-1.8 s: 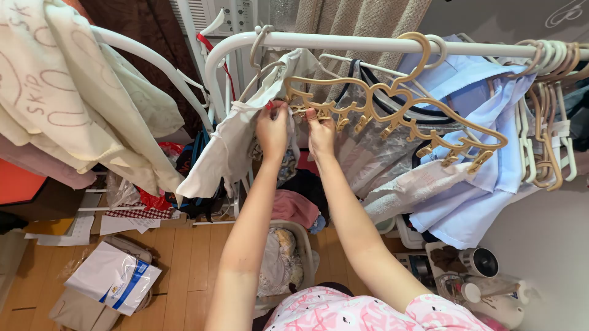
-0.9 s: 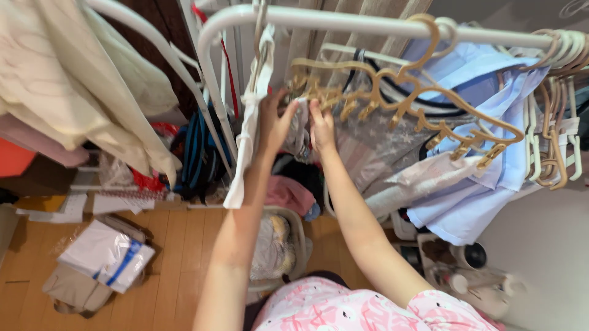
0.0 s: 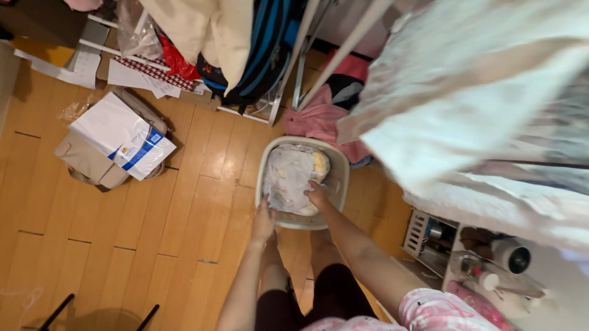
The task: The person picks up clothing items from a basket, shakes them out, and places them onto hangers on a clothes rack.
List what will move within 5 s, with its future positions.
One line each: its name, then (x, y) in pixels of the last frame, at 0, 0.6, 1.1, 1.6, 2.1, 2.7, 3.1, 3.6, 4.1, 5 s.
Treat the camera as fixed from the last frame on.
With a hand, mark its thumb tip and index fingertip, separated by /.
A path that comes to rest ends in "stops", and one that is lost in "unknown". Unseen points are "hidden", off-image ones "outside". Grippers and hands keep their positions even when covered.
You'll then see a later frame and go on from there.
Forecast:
white mesh laundry bag: (306, 179) (305, 183) (305, 186) (291, 183) (298, 189) (302, 175) (300, 178) (302, 184) (298, 179) (303, 185)
left hand: (273, 209)/(266, 193) (279, 200)/(273, 186) (282, 206)/(276, 193) (305, 202)/(296, 194) (311, 196)/(314, 191) (314, 180)/(321, 184) (307, 171)/(316, 179) (293, 159)/(287, 166) (319, 186)/(319, 184) (286, 176)/(289, 175)
right hand: (296, 182)/(297, 171) (304, 182)/(313, 171) (322, 174)/(320, 167) (309, 204)/(303, 198) (309, 206)/(314, 188) (328, 206)/(335, 199) (319, 199)/(326, 188) (311, 196)/(311, 188) (320, 181)/(325, 177) (344, 175)/(343, 179)

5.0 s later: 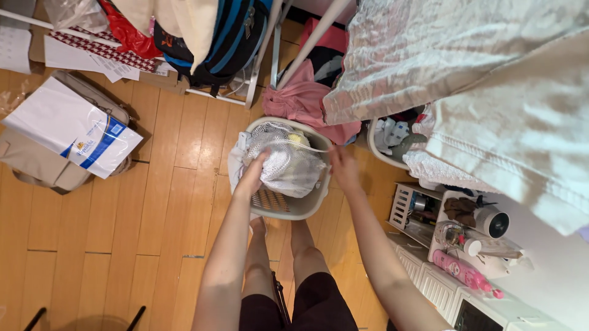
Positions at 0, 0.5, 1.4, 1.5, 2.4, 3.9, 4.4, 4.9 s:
white mesh laundry bag: (288, 163) (285, 158) (286, 165) (282, 163) (270, 162) hidden hidden hidden
yellow tank top: hidden hidden hidden hidden (287, 168) (353, 151) (323, 155) (394, 190)
left hand: (269, 154)/(271, 153) (280, 156)/(276, 149) (260, 150)/(261, 153) (265, 149)/(269, 163) (264, 146)/(262, 146) (348, 153)/(374, 145) (260, 120)/(290, 96) (368, 214)/(360, 186)
right hand: (331, 149)/(330, 154) (278, 170)/(279, 167) (325, 150)/(330, 142) (300, 159)/(296, 154) (300, 166)/(301, 163) (323, 202)/(358, 153) (389, 155)/(363, 143) (468, 160)/(445, 138)

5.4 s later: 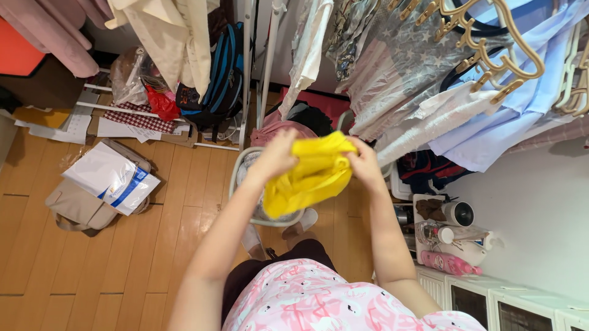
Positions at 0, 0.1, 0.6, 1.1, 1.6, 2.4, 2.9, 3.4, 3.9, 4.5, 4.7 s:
yellow tank top: (308, 175) (318, 158) (345, 167) (305, 134) (303, 129) (300, 159) (338, 159) (369, 164) (418, 155) (424, 149) (428, 142)
left hand: (296, 157)/(296, 140) (283, 139)/(273, 128) (311, 163)/(318, 162) (272, 87)/(277, 62) (256, 79)/(265, 86) (305, 113)/(311, 120) (355, 138)/(356, 130) (409, 144)/(412, 131) (455, 126)/(435, 122) (459, 116)/(438, 113) (460, 113)/(436, 111)
right hand: (345, 150)/(341, 136) (360, 145)/(360, 126) (394, 142)/(385, 140) (394, 115)/(399, 107) (383, 117)/(381, 112) (383, 144)/(384, 134) (415, 156)/(420, 148) (542, 122)/(568, 114) (484, 89)/(520, 74) outside outside

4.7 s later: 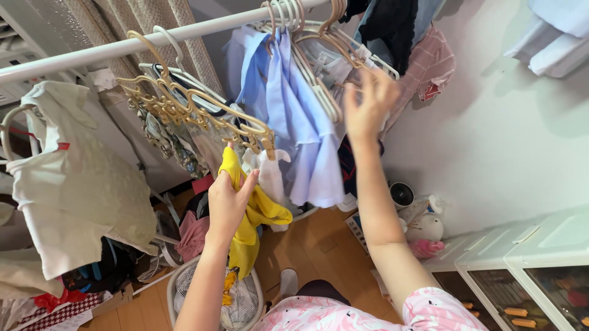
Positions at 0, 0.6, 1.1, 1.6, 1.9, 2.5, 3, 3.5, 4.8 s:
yellow tank top: (248, 213) (197, 229) (181, 261) outside (165, 302) (161, 325) outside (157, 292) (202, 228)
pink plastic hanger: (336, 55) (311, 60) (376, 170) (258, 213) (237, 226) (209, 244) (181, 246) (169, 194) (190, 200)
beige knit towel: (147, 28) (147, 28) (147, 28) (147, 28) (147, 28) (147, 28) (147, 28) (147, 28) (162, 41)
left hand: (256, 173)/(238, 183) (210, 168)/(204, 147) (190, 168)/(201, 175) (198, 201)/(218, 208) (102, 205)/(134, 211) (186, 209)/(173, 221) (194, 217)/(184, 207) (143, 171)/(129, 159) (92, 37)/outside
right hand: (350, 86)/(361, 73) (315, 66)/(316, 68) (377, 183)/(385, 173) (298, 200)/(280, 225) (264, 209)/(271, 216) (231, 214)/(252, 220) (233, 202)/(247, 211) (270, 178)/(266, 178) (166, 32)/(153, 5)

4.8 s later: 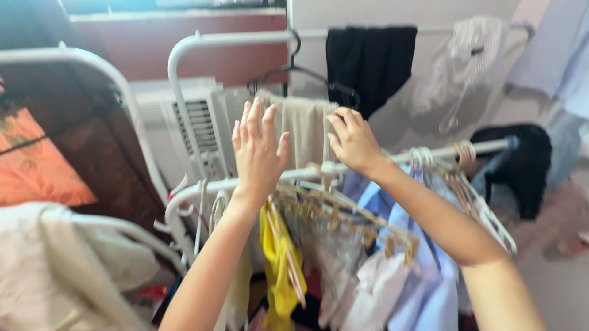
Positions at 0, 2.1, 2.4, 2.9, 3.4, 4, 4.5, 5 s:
beige knit towel: (299, 133) outside outside outside outside outside outside outside
black hanger: (299, 78) hidden outside outside outside outside (463, 223) (399, 193)
left hand: (286, 136)/(270, 107) outside outside outside outside outside outside outside

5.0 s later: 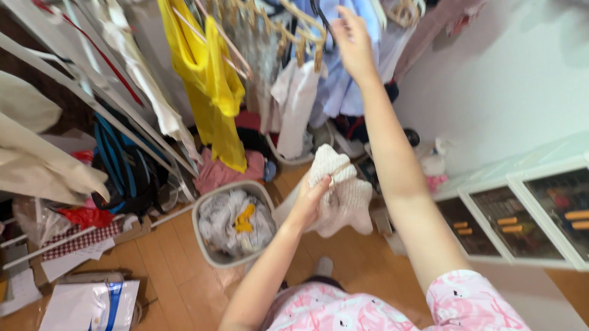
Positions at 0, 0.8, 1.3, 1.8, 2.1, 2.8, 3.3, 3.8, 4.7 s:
beige knit towel: (336, 191) (362, 198) (332, 212) (304, 204) (332, 201) (308, 134) (308, 134) (308, 134) hidden
black hanger: (320, 14) hidden hidden hidden hidden outside stops
small golden-yellow garment: (244, 219) (244, 219) (244, 219) (244, 219) (244, 219) (244, 219) (244, 219) (236, 205) (245, 163)
left hand: (329, 175)/(338, 160) (315, 179)/(326, 177) (308, 201)/(322, 204) (290, 197)/(286, 191) (318, 190)/(322, 183) (270, 191)/(260, 193) (248, 228)/(237, 231) (243, 236)/(234, 234) (203, 165)/(205, 161)
right hand: (339, 30)/(339, 18) (397, 209)/(397, 200) (355, 212)/(343, 203) (354, 213)/(338, 212) (353, 197)/(336, 191) (328, 134)/(320, 136) (265, 200)/(261, 201) (210, 212)/(211, 209) (267, 150)/(265, 144)

